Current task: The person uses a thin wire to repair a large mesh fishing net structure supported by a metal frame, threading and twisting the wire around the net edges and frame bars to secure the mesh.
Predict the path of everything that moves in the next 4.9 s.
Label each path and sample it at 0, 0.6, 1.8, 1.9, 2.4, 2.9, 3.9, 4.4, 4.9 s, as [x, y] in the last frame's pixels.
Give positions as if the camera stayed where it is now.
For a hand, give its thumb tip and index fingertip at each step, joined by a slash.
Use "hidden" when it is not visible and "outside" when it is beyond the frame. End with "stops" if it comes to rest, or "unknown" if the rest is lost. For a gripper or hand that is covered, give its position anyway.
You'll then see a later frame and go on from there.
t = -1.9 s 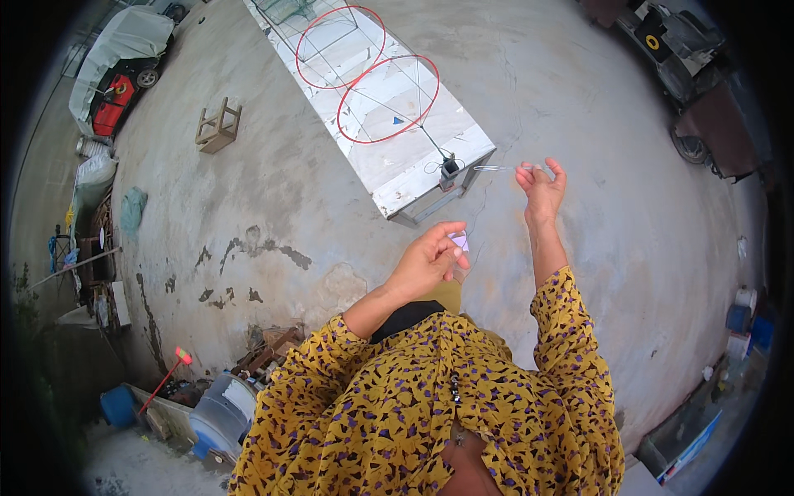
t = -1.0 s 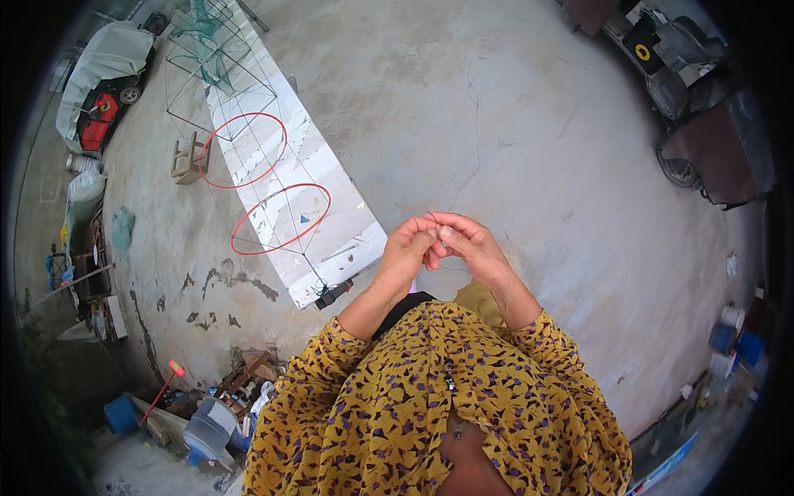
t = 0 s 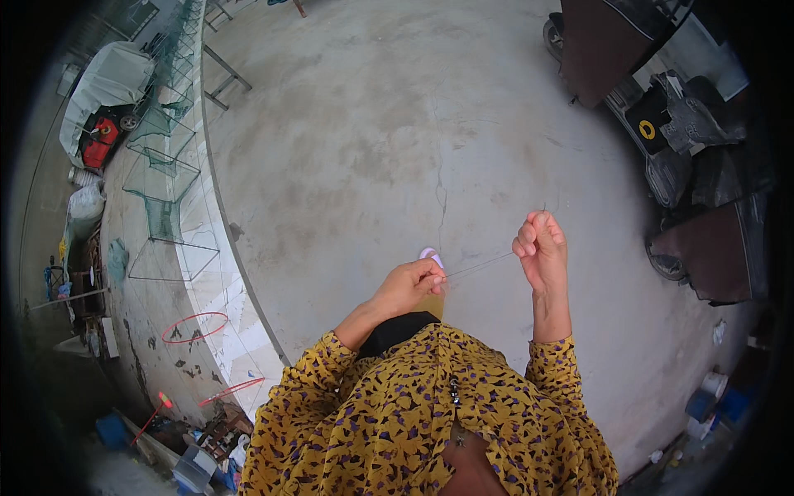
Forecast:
thin dark green wire: [481, 264] [377, 135] [295, 71] [294, 68] [287, 39] [287, 24] [231, 3] [228, 14] [223, 22]
left hand: [441, 280]/[443, 284] [376, 138]/[377, 134] [288, 69]/[288, 72] [287, 63]/[286, 66] [283, 37]/[283, 39] [262, 25]/[262, 26] [233, 10]/[233, 12] [231, 17]/[231, 17] [226, 21]/[224, 22]
right hand: [543, 216]/[533, 223] [386, 135]/[387, 141] [303, 71]/[305, 74] [301, 68]/[303, 70] [291, 37]/[292, 40] [291, 21]/[292, 24] [236, 1]/[238, 3] [230, 11]/[232, 14] [225, 19]/[226, 21]

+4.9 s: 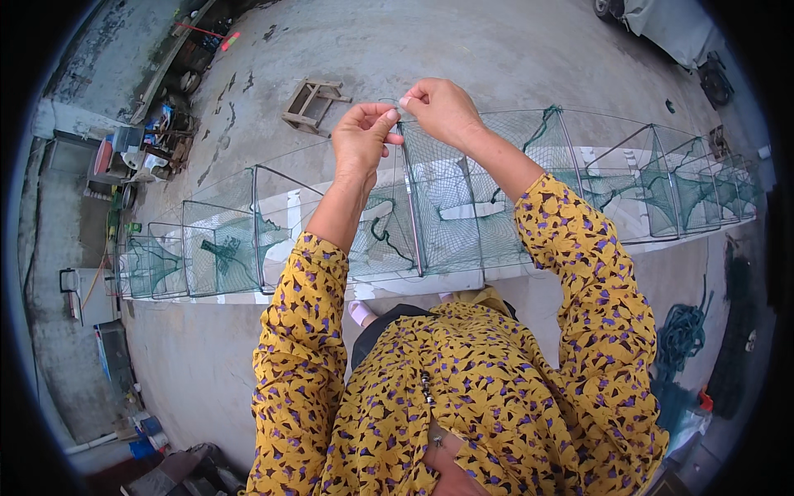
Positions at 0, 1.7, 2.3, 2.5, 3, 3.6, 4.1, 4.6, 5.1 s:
thin dark green wire: [395, 102] [329, 134] [334, 131] [345, 126] [348, 123] [344, 131] [349, 123] [341, 126] [341, 125]
left hand: [398, 112]/[393, 109] [333, 141]/[333, 145] [335, 135]/[335, 142] [344, 128]/[347, 133] [348, 124]/[350, 129] [341, 125]/[342, 128] [343, 126]/[347, 128] stops
right hand: [406, 102]/[413, 102] [328, 124]/[331, 124] [335, 129]/[338, 127] [343, 120]/[350, 120] [349, 115]/[359, 117] [343, 132]/[356, 126] [349, 118]/[360, 121] [339, 123]/[354, 123] [340, 121]/[356, 120]

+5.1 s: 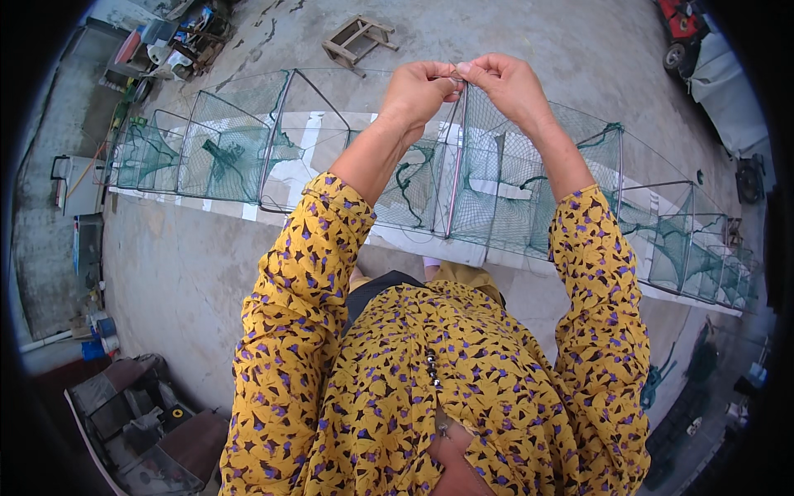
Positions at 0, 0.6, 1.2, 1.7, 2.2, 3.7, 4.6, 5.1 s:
thin dark green wire: [457, 73] [458, 71] [476, 51] [467, 54] [476, 62] [456, 79] [456, 87] [444, 54]
left hand: [458, 80]/[461, 75] [462, 73]/[458, 73] [457, 69]/[461, 72] [454, 73]/[454, 75] [444, 63]/[446, 69] [448, 85]/[455, 83] [450, 97]/[444, 99] [416, 21]/[420, 35]
right hand: [460, 69]/[468, 74] [464, 66]/[467, 71] [507, 38]/[496, 44] [490, 41]/[481, 52] [507, 47]/[510, 54] [462, 89]/[462, 97] [456, 106]/[458, 111] [477, 49]/[464, 42]

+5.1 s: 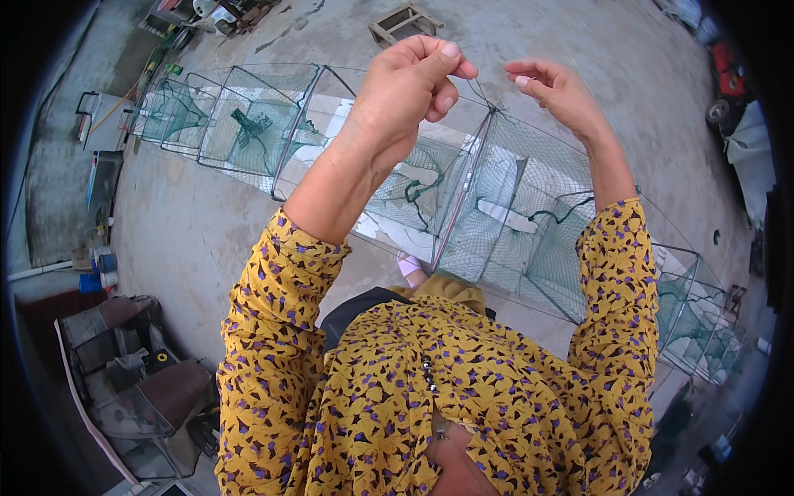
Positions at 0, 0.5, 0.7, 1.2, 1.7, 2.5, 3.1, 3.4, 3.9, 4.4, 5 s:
thin dark green wire: [480, 91] [498, 28] [513, 88] [514, 58] [500, 95] [498, 120] [503, 120] [501, 123] [491, 109] [500, 97] [536, 90]
left hand: [458, 51]/[460, 65] [480, 80]/[476, 77] [491, 103]/[483, 100] [487, 88]/[484, 85] [482, 98]/[483, 107] [488, 127]/[488, 131] [501, 127]/[500, 142] [491, 130]/[489, 134] [492, 109]/[495, 114] [483, 93]/[475, 96] [484, 110]/[486, 107]
right hand: [515, 82]/[504, 70] [522, 54]/[507, 56] [528, 43]/[516, 46] [559, 33]/[545, 31] [524, 98]/[530, 94] [508, 123]/[502, 123] [509, 126]/[500, 125] [516, 113]/[513, 115] [498, 113]/[497, 100] [517, 94]/[518, 91] [599, 58]/[591, 57]

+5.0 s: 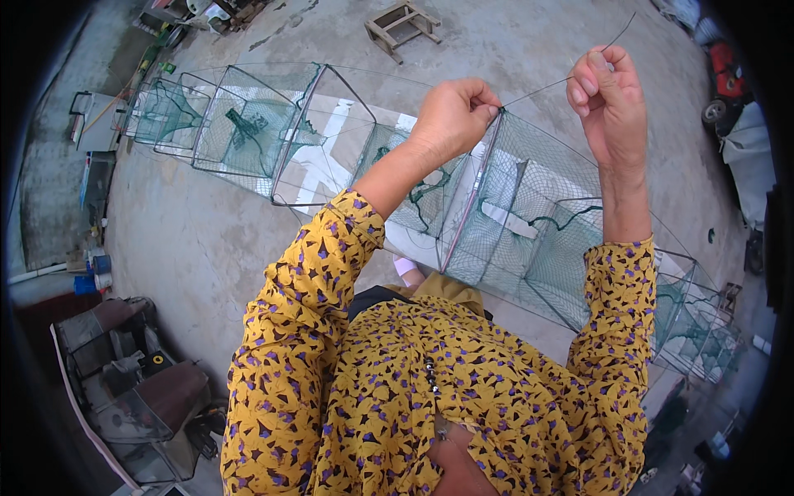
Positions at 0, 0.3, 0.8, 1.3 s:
thin dark green wire: [541, 89] [547, 92] [536, 88] [552, 121]
left hand: [491, 109]/[493, 107] [511, 114]/[511, 113] [501, 113]/[499, 113] [512, 72]/[514, 72]
right hand: [599, 59]/[592, 59] [592, 57]/[590, 56] [585, 47]/[580, 48] [644, 121]/[638, 107]

